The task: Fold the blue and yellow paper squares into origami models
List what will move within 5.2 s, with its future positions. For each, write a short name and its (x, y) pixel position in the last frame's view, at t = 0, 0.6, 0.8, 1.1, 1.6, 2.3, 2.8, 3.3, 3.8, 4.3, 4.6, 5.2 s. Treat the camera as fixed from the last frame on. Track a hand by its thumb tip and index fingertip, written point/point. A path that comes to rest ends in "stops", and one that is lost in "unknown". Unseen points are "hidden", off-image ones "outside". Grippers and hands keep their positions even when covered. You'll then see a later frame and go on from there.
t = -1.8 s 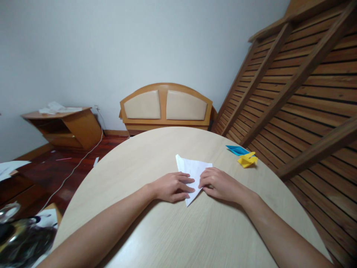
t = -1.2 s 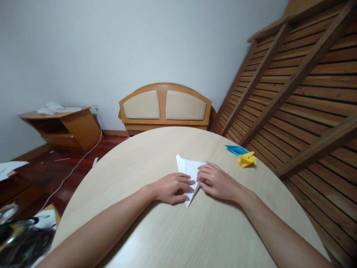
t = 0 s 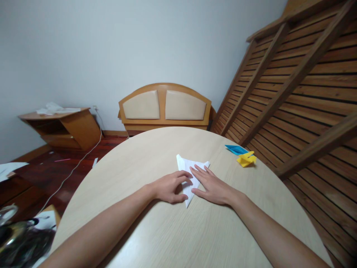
white folded paper: (191, 175) (190, 175) (191, 175) (191, 175) (190, 174) (191, 175) (191, 175) (184, 170) (184, 169) (178, 169) stops
left hand: (187, 200)/(193, 186) (190, 205)/(192, 190) (189, 206)/(192, 189) (187, 196)/(193, 189) (187, 187)/(194, 186) (187, 188)/(195, 187) (187, 188)/(194, 187) (187, 185)/(191, 180) (181, 175)/(181, 169) (183, 178)/(187, 177) (185, 182)/(188, 180) (185, 182)/(188, 182)
right hand: (192, 191)/(189, 169) (195, 180)/(196, 163) (199, 174)/(202, 160) (197, 174)/(199, 161) (189, 193)/(194, 166) (198, 177)/(202, 162) (211, 163)/(211, 157) (192, 180)/(187, 172) (191, 186)/(184, 179) (199, 182)/(187, 178) (199, 178)/(188, 176) (199, 170)/(202, 173)

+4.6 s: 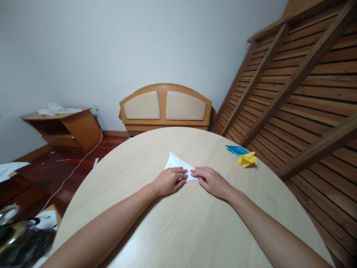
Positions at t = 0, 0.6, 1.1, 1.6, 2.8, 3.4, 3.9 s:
white folded paper: (178, 170) (179, 170) (180, 172) (178, 173) (178, 180) stops
left hand: (186, 182)/(189, 180) (186, 182)/(189, 182) (186, 187)/(190, 185) (187, 187)/(189, 183) (187, 186)/(187, 187) (188, 191)/(188, 188) (188, 186)/(194, 179)
right hand: (200, 178)/(189, 176) (200, 170)/(203, 173) (198, 174)/(201, 176) (196, 176)/(197, 178) (198, 188)/(191, 187) (198, 184)/(200, 184) (195, 185)/(202, 186)

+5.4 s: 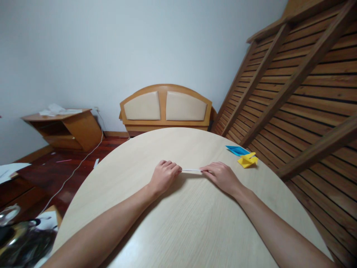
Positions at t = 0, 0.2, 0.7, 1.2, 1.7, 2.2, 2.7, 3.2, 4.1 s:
white folded paper: (184, 171) (184, 167) (181, 163) (178, 170) (178, 171) (178, 171) (180, 171) stops
left hand: (180, 170)/(179, 172) (177, 166)/(178, 167) (170, 157)/(170, 158) (189, 185)/(196, 176) (191, 191)/(195, 176) (190, 190)/(196, 174) (183, 178)/(182, 166) (183, 178)/(181, 163) (184, 180)/(185, 168)
right hand: (203, 171)/(200, 171) (206, 168)/(202, 168) (203, 168)/(205, 174) (198, 174)/(200, 179) (208, 172)/(209, 178) (190, 189)/(186, 170) (190, 191)/(188, 171) (191, 192)/(187, 172) (189, 192)/(185, 174)

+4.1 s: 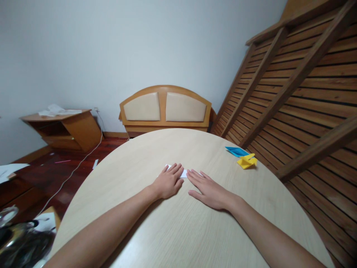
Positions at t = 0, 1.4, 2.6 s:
white folded paper: (181, 173) (183, 182) (179, 191)
left hand: (183, 181)/(185, 169) (183, 184)/(180, 186) (182, 183)/(185, 185)
right hand: (188, 193)/(185, 174) (192, 183)/(191, 185) (194, 181)/(189, 183)

